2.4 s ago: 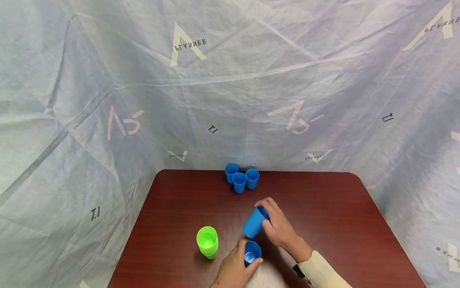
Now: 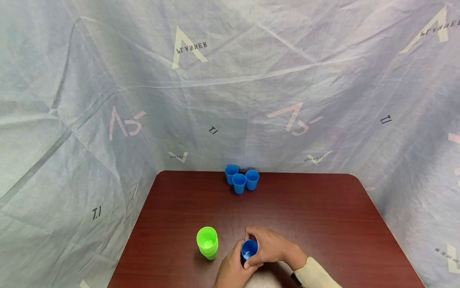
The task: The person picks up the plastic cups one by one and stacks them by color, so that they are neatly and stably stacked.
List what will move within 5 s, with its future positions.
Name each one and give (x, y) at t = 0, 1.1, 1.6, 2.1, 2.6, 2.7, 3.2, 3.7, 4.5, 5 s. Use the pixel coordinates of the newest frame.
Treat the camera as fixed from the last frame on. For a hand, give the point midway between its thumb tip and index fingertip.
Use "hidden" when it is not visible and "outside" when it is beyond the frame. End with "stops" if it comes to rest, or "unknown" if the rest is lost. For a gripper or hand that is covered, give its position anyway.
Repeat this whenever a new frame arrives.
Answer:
right hand: (247, 256) (243, 240) (246, 231) (248, 213) (250, 195) (251, 193) (250, 183) (248, 182) (251, 182) (252, 184)

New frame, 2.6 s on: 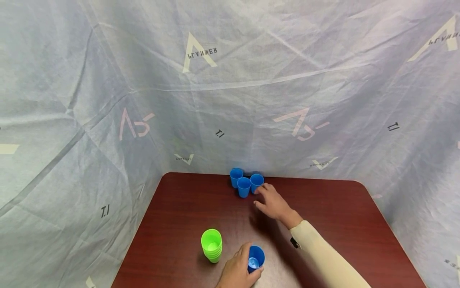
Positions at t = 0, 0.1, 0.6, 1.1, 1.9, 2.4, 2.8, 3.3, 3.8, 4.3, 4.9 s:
blue plastic cup: (257, 182) (257, 182) (257, 182) (255, 186) (256, 187) (259, 188) (260, 191) (263, 193) (266, 198) (260, 214) (257, 236)
right hand: (255, 199) (255, 196) (255, 186) (253, 185) (256, 185) (257, 187) (257, 191) (259, 194) (261, 197) (260, 203) (254, 224)

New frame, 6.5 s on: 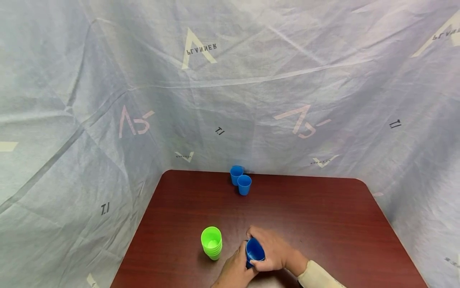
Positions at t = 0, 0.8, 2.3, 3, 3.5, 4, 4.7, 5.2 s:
right hand: (250, 254) (248, 256) (248, 240) (250, 215) (245, 201) (243, 190) (241, 182) (243, 181)

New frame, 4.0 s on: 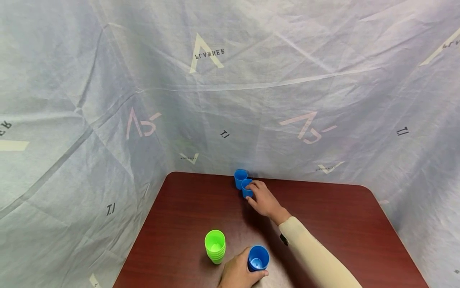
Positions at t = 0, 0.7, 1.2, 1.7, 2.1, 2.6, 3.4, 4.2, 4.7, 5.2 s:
blue plastic cup: (247, 189) (246, 187) (246, 189) (251, 189) (253, 190) (257, 190) (261, 195) (261, 215) (261, 229) (259, 242)
right hand: (247, 193) (245, 185) (247, 184) (251, 187) (253, 189) (254, 189) (257, 193) (256, 204) (254, 216) (252, 228)

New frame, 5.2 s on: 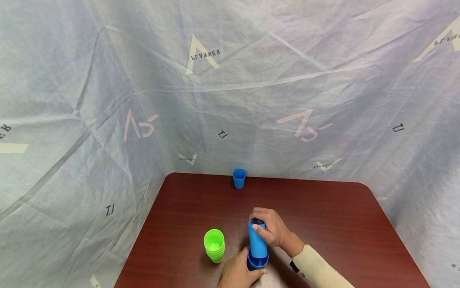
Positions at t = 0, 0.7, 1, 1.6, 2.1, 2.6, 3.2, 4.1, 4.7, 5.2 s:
blue plastic cup: (257, 239) (258, 244) (256, 249) (256, 253) stops
right hand: (251, 226) (252, 239) (251, 247) (249, 255) (250, 257) (251, 257) (251, 250) (255, 223) (250, 206) (244, 194)

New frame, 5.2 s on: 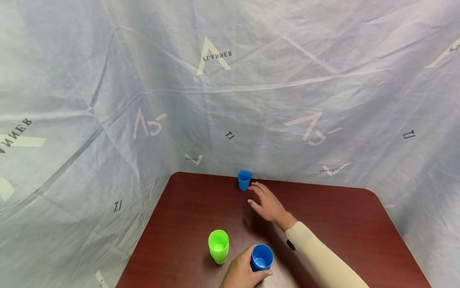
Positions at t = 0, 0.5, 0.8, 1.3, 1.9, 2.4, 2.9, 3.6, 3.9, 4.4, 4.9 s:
blue plastic cup: (244, 180) (244, 180) (244, 180) (243, 180) (242, 180) (242, 182) (246, 183) (247, 183) (250, 194) (253, 199) (256, 209)
right hand: (249, 195) (243, 189) (241, 187) (241, 185) (240, 180) (241, 180) (245, 182) (244, 181) (245, 182) (249, 188) (251, 195)

